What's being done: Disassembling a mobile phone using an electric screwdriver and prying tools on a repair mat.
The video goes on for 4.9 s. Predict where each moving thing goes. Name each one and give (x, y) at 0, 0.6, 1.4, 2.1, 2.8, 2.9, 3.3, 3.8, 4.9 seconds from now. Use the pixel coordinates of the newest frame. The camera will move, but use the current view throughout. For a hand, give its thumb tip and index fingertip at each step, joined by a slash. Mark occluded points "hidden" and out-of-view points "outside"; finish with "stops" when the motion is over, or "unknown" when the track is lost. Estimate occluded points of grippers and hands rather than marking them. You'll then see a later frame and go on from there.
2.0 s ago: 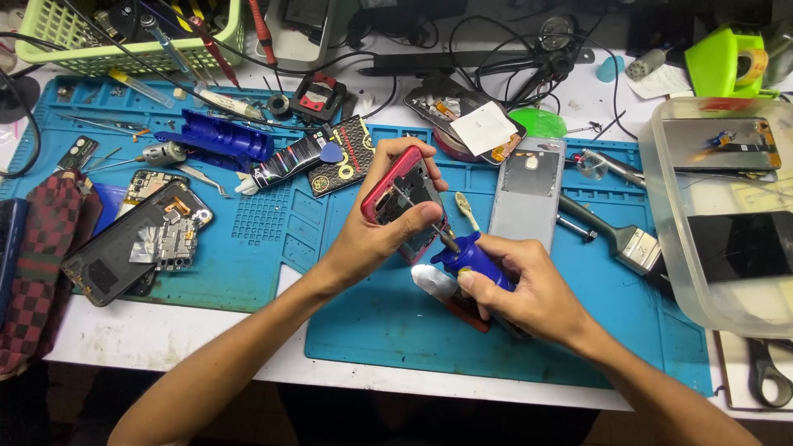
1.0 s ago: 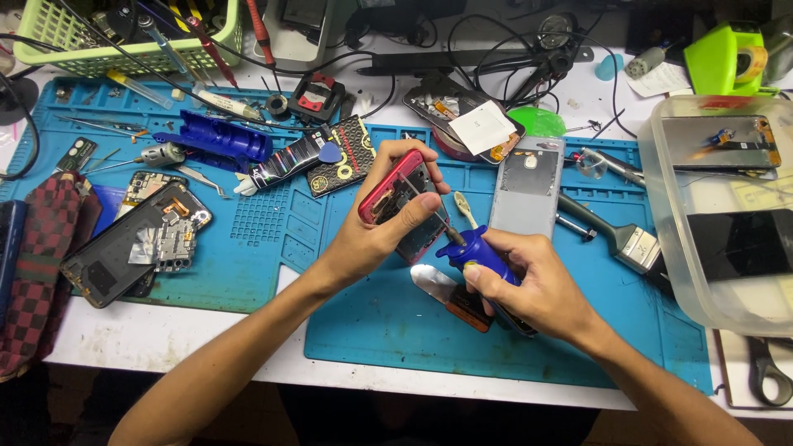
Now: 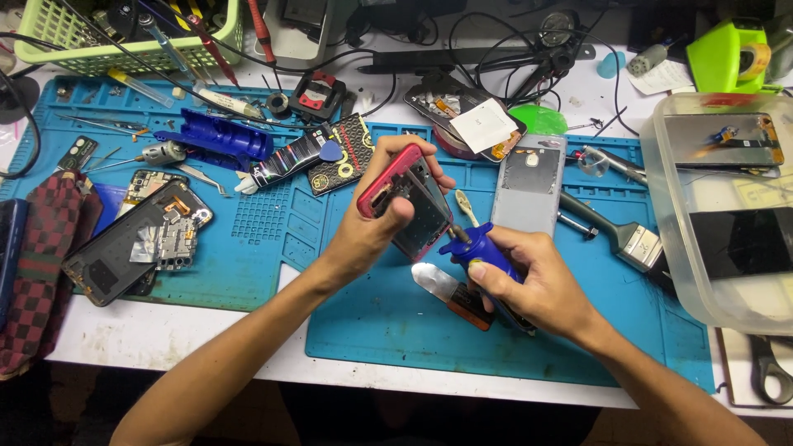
pink phone frame: (406, 203) (385, 188) (384, 190) (381, 193) (380, 195) (380, 195) (379, 195) (382, 201) (386, 210)
left hand: (413, 208)/(429, 146) (305, 118)/(392, 128) (309, 118)/(399, 126) (304, 119)/(392, 126) (319, 116)/(392, 132) (322, 116)/(393, 132) (324, 117)/(394, 133) (363, 125)/(366, 146) (407, 179)/(412, 171)
right hand: (472, 268)/(464, 271) (473, 262)/(462, 260) (470, 263)/(461, 256) (477, 258)/(467, 248) (473, 260)/(465, 252) (472, 260)/(463, 250) (472, 259)/(463, 250) (478, 247)/(468, 237) (470, 257)/(465, 249)

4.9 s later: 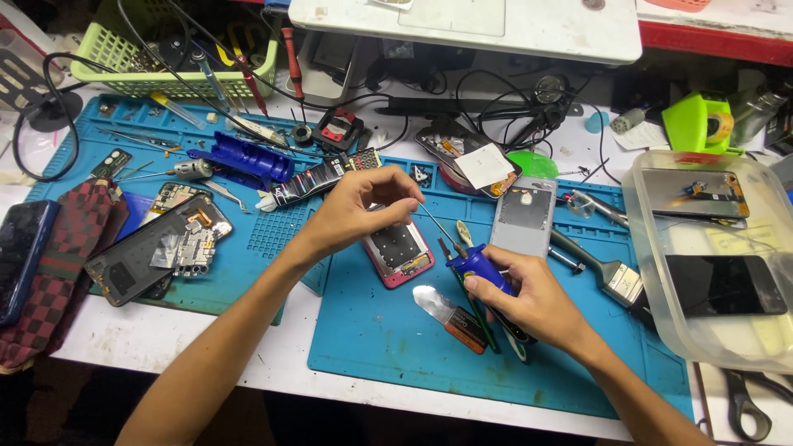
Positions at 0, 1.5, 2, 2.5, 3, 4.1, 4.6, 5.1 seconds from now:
blue electric rotary tool: (487, 280) (529, 273) (557, 245) (528, 269) (511, 305) stops
slim grey precision screwdriver: (564, 259) hidden hidden hidden hidden (560, 246) (594, 240) (553, 178)
left hand: (418, 206)/(422, 200) (399, 172)/(417, 172) (346, 240)/(412, 211) (388, 207)/(414, 194) (400, 204)/(418, 199) (414, 220)/(424, 215) (408, 210)/(419, 202) (426, 219)/(438, 209)
right hand: (470, 281)/(465, 275) (504, 254)/(486, 257) (543, 216)/(515, 217) (495, 266)/(521, 244) (503, 246)/(527, 228) (558, 260)/(564, 252) (595, 243)/(600, 241) (564, 162)/(560, 159)

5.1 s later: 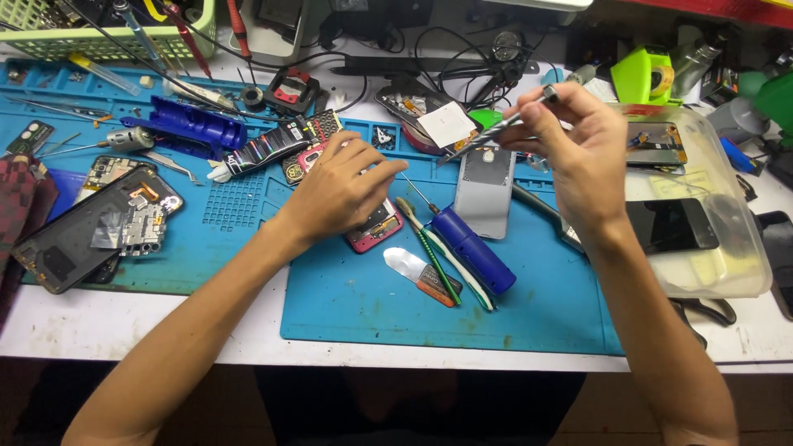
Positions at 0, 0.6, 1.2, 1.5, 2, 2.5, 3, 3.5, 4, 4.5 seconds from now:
slim grey precision screwdriver: (514, 120) (396, 133) (403, 179) (404, 180) (407, 185) (404, 183) (401, 186) (404, 185) (401, 185) (404, 178)
left hand: (391, 178)/(402, 166) (389, 172)/(396, 175) (372, 153)/(373, 153) (373, 159)/(376, 158) (380, 167)/(378, 167) (380, 172)/(377, 172) (379, 180)/(376, 175) (380, 172)/(376, 171) (383, 176)/(376, 175) (379, 187)/(389, 178)
right hand: (524, 106)/(520, 104) (391, 130)/(397, 120) (400, 174)/(407, 152) (402, 176)/(410, 156) (400, 187)/(415, 175) (399, 184)/(402, 172) (385, 192)/(393, 175) (409, 175)/(408, 161) (403, 183)/(408, 167) (393, 188)/(399, 164)

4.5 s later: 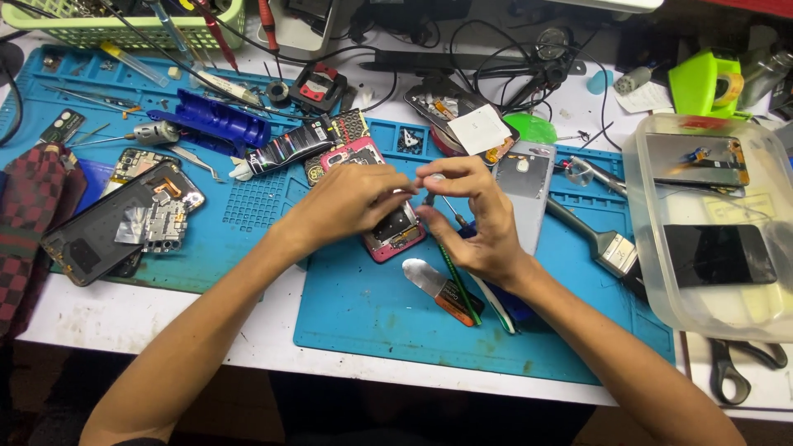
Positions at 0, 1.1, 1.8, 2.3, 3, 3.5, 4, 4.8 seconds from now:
left hand: (403, 197)/(414, 189) (401, 217)/(422, 202) (403, 215)/(426, 197) (406, 218)/(426, 201) (407, 217)/(426, 199) (407, 217)/(427, 199) (403, 217)/(421, 202) (407, 220)/(411, 212)
right hand: (418, 205)/(426, 182) (433, 195)/(431, 176) (436, 198)/(444, 181) (436, 195)/(446, 180) (431, 200)/(443, 186) (432, 200)/(444, 186) (429, 203)/(447, 195) (418, 211)/(425, 193)

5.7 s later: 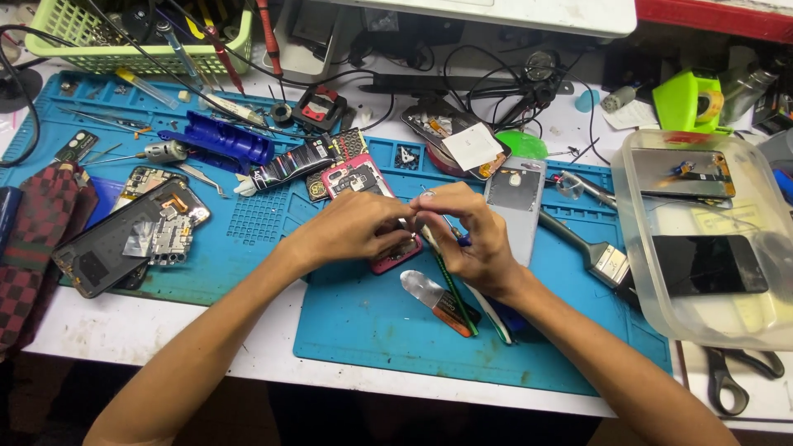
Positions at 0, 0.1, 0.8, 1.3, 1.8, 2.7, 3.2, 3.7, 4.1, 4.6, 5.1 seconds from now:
pink phone frame: (372, 213) (372, 213) (372, 213) (373, 221) (374, 236) (372, 233) (367, 232) (370, 236) (369, 226) (363, 235) (356, 241)
slim grey precision screwdriver: (421, 213) (427, 212) (444, 209) (445, 207) (438, 208) (439, 224) (419, 198) (419, 198) (418, 199) (418, 199) (427, 213)
left hand: (404, 236)/(414, 224) (405, 235)/(415, 226) (382, 212)/(391, 191) (344, 243)/(407, 212) (361, 271)/(382, 211) (368, 263)/(378, 216) (364, 250)/(372, 233) (364, 259)/(381, 225) (365, 249)/(378, 215) (351, 267)/(376, 206) (363, 274)/(379, 203)
right hand: (420, 214)/(421, 202) (430, 208)/(435, 195) (446, 208)/(461, 196) (449, 204)/(462, 189) (431, 207)/(445, 191) (418, 223)/(410, 221) (415, 228)/(404, 237) (406, 236)/(393, 238) (417, 225)/(404, 226) (417, 228)/(410, 238) (423, 213)/(435, 211)

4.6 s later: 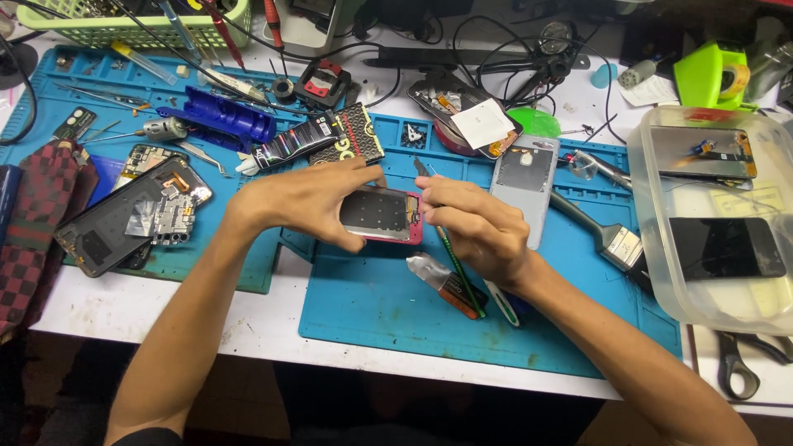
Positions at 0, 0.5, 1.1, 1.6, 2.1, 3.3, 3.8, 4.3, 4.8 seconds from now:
blue electric rotary tool: (513, 295) (513, 295) (513, 295) (513, 295) (513, 295) (513, 295) (513, 295) (502, 259) (544, 111)
slim grey precision screwdriver: (426, 175) (435, 189) (447, 181) (433, 180) (432, 179) (430, 179) (401, 170) stops
left hand: (356, 246)/(382, 184) (368, 253)/(385, 181) (414, 218)/(420, 199) (410, 193)/(411, 185) (377, 156)/(386, 148) (402, 190)/(421, 187) (419, 185)/(430, 186) stops
right hand: (425, 205)/(418, 215) (432, 190)/(444, 188) (448, 181)/(464, 169) (435, 181)/(451, 166) (431, 178)/(440, 163) (426, 179)/(441, 168) (447, 198)/(444, 144) (491, 271)/(498, 219) (546, 132)/(566, 95)

